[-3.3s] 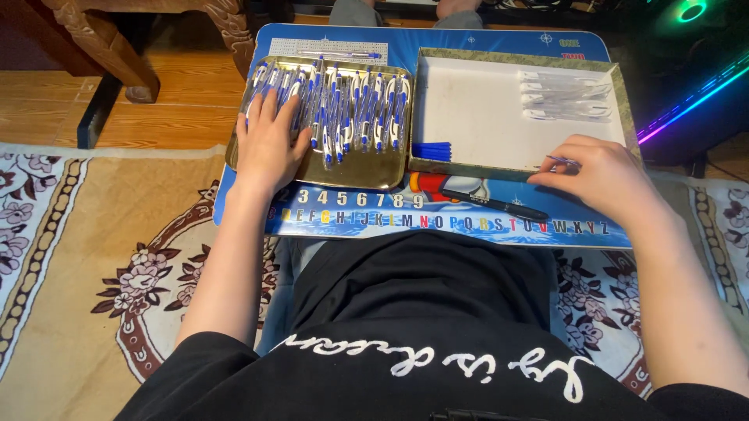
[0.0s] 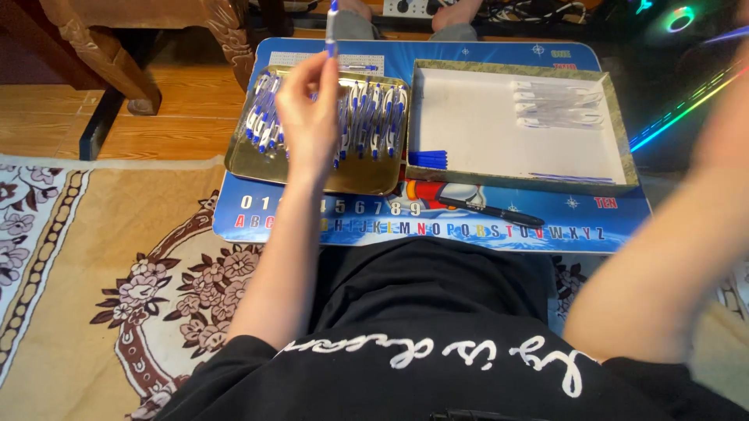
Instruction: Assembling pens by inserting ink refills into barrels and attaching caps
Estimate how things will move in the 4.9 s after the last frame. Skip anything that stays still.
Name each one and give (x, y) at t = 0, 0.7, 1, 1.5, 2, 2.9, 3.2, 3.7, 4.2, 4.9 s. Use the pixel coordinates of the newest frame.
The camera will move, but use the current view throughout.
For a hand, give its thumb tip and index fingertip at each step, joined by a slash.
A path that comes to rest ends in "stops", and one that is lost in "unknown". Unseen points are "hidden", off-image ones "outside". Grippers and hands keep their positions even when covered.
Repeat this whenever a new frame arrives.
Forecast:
thin blue ink refill: hidden (477, 113) (472, 120) (488, 103) (515, 99) (462, 111) (452, 131) (445, 134) (462, 119) (494, 93)
clear pen barrel with white clip: (331, 49) (426, 105) (420, 104) (445, 114) (447, 119) (423, 134) (423, 135) (420, 133) (425, 129) (470, 72)
blue pen push-button cap: (334, 6) (405, 45) (402, 43) (447, 64) (485, 89) (441, 129) hidden hidden hidden hidden
left hand: (333, 67)/(338, 59) (425, 97)/(429, 89) (423, 97)/(421, 87) (448, 121)/(446, 109) (453, 131)/(450, 119) (430, 120)/(436, 123) (429, 120)/(439, 124) (426, 119)/(435, 122) (413, 113)/(417, 107) (433, 118)/(439, 119)

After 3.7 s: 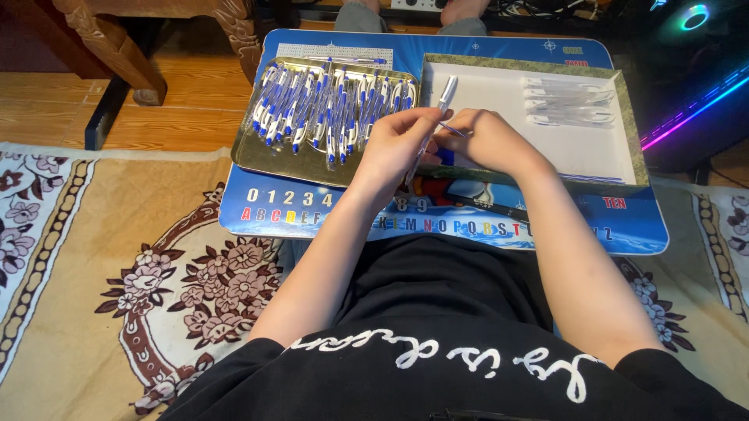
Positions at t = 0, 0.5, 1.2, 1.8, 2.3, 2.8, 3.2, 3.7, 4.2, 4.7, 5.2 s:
thin blue ink refill: (454, 130) (473, 116) (507, 89) (602, 90) (584, 139) (580, 129) (577, 121) (548, 78) (476, 51) (451, 69) (443, 65)
clear pen barrel with white clip: (431, 129) (435, 125) (484, 68) (576, 83) (564, 151) (564, 130) (562, 126) (564, 127) stops
blue ink refill with spring tip: hidden hidden (450, 103) (465, 98) (461, 95) (459, 99) (455, 99) (453, 99) (433, 93) (427, 94) (427, 94)
left hand: (437, 114)/(445, 118) (423, 108)/(427, 102) (444, 114)/(450, 114) (445, 122)/(457, 123) (441, 120)/(454, 122) (443, 121)/(453, 125) (440, 119)/(451, 124) (443, 118)/(446, 121) (429, 112)/(431, 113) (422, 111)/(426, 116) (422, 112)/(426, 117)
right hand: (437, 144)/(437, 142) (439, 134)/(443, 141) (472, 84)/(456, 87) (579, 89)/(572, 82) (572, 152)/(573, 148) (572, 139)/(571, 126) (576, 131)/(576, 119) (516, 93)/(492, 87) (445, 60)/(436, 61) (433, 86)/(436, 94) (422, 81)/(430, 88)

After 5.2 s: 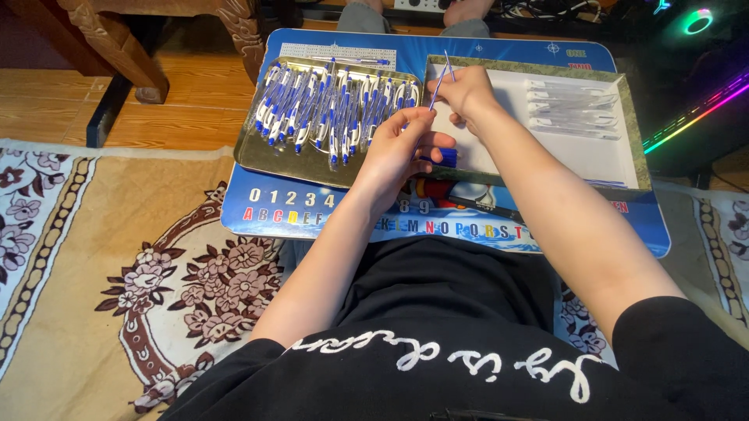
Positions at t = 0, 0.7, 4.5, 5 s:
thin blue ink refill: (449, 67) (462, 50) hidden hidden
blue ink refill with spring tip: (434, 96) (425, 101) (593, 186) (593, 186)
left hand: (429, 114)/(433, 118) (431, 115)/(431, 122) (332, 120)/(317, 105) (331, 120)/(320, 117)
right hand: (428, 82)/(436, 90) (434, 63)/(420, 69) unknown

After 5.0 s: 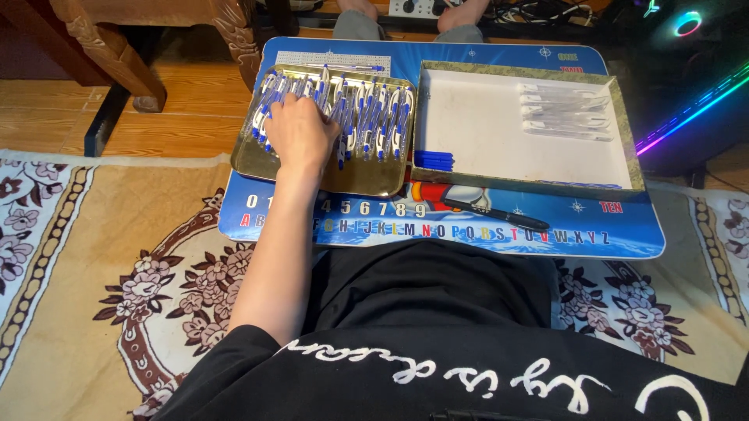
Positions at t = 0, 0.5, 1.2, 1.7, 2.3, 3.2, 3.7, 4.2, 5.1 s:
thin blue ink refill: hidden hidden (570, 109) (522, 109) (487, 118) (516, 103) (514, 101) (567, 84) (451, 146)
clear pen barrel with white clip: hidden (348, 58) (491, 114) (437, 132) (443, 125) (454, 124) (450, 123) (457, 136) (365, 87)
blue pen push-button cap: hidden (364, 121) (545, 87) (458, 77) (419, 67) (454, 72) (478, 95) (502, 100) (430, 155)
left hand: (327, 124)/(316, 122) (350, 48)/(341, 16) (457, 121)/(462, 117) (445, 105)/(454, 102) (430, 93)/(430, 90) (467, 109)/(458, 97) (471, 128)/(457, 116) (472, 136)/(469, 136) (362, 49)/(373, 43)

